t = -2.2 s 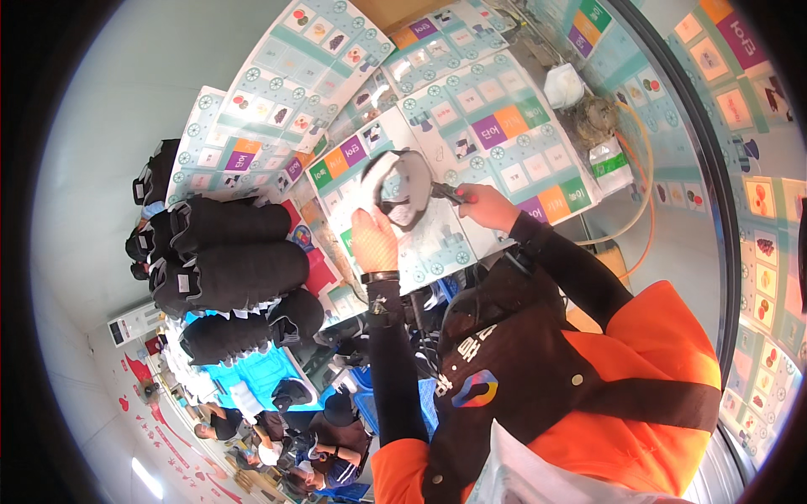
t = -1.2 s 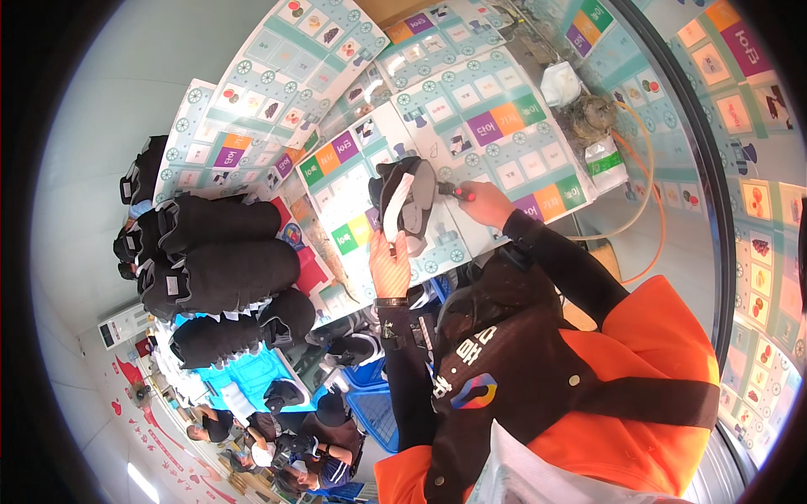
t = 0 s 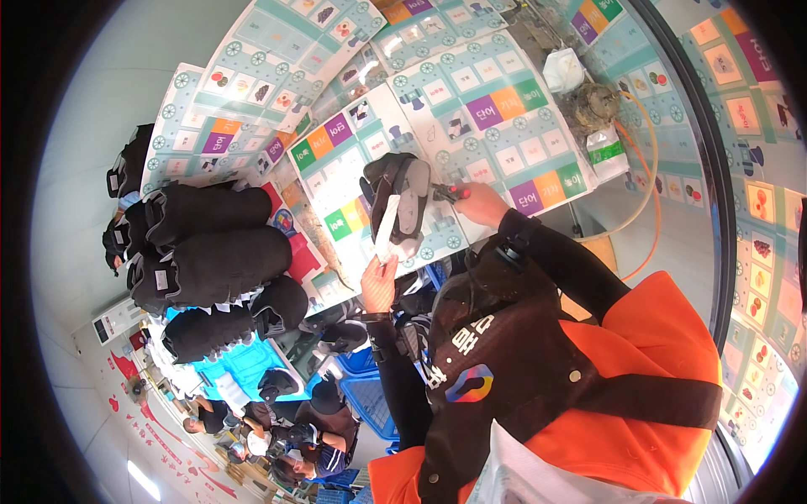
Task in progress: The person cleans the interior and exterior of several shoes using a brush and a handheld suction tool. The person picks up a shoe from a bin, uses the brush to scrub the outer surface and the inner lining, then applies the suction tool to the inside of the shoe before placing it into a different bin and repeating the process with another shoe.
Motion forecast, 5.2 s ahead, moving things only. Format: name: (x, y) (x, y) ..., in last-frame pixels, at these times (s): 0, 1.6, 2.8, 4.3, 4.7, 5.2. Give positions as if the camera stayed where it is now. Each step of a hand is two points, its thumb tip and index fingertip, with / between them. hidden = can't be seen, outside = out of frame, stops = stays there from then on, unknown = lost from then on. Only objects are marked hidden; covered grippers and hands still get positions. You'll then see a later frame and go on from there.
black shoe upper with gray lining: (396, 202) (403, 219) (399, 192) (395, 163) (399, 165) (404, 190)
metal spray gun with hoses: (451, 193) (481, 166) (476, 185) (472, 175) (477, 173) (474, 186)
left hand: (393, 258)/(391, 252) (374, 235)/(372, 237) (422, 165)/(415, 161) (428, 152)/(421, 147) (432, 158)/(422, 151) (430, 201)/(420, 191)
right hand: (456, 203)/(459, 201) (487, 182)/(480, 177) (483, 196)/(479, 190) (480, 187)/(478, 180) (488, 184)/(485, 182) (487, 198)/(483, 195)

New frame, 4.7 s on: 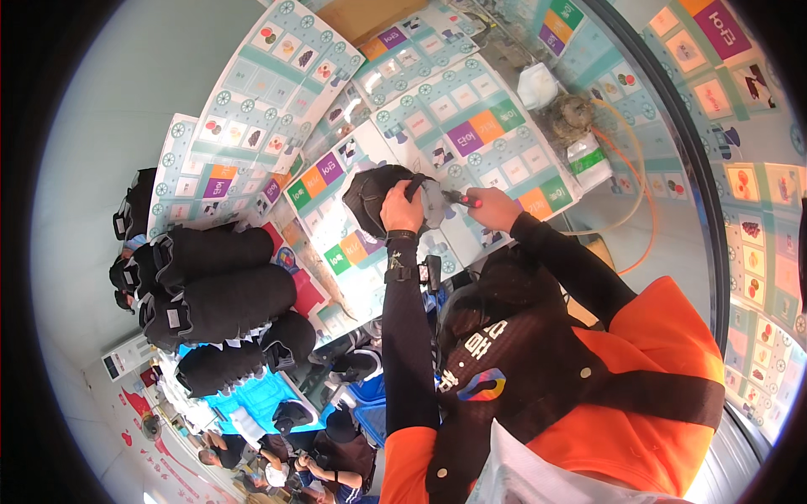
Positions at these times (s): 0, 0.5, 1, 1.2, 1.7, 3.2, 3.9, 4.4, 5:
black shoe upper with gray lining: (388, 199) (396, 222) (396, 233) (396, 232) (385, 233) (424, 249) (410, 220) (388, 215) (389, 233)
metal spray gun with hoses: (463, 199) (461, 212) (457, 220) (455, 228) (461, 222) (483, 172) (498, 176) stops
left hand: (418, 189)/(408, 183) (421, 230)/(411, 222) (420, 249)/(412, 242) (420, 248)/(412, 241) (399, 243)/(392, 243) (395, 233)/(392, 224) (355, 236)/(354, 223) (345, 251)/(349, 234) (333, 263)/(333, 248)
right hand: (473, 209)/(471, 206) (474, 222)/(471, 219) (471, 229)/(473, 228) (471, 235)/(473, 235) (476, 232)/(480, 234) (487, 187)/(489, 187) (446, 190)/(451, 189) (435, 206)/(424, 199) (418, 182)/(431, 187)

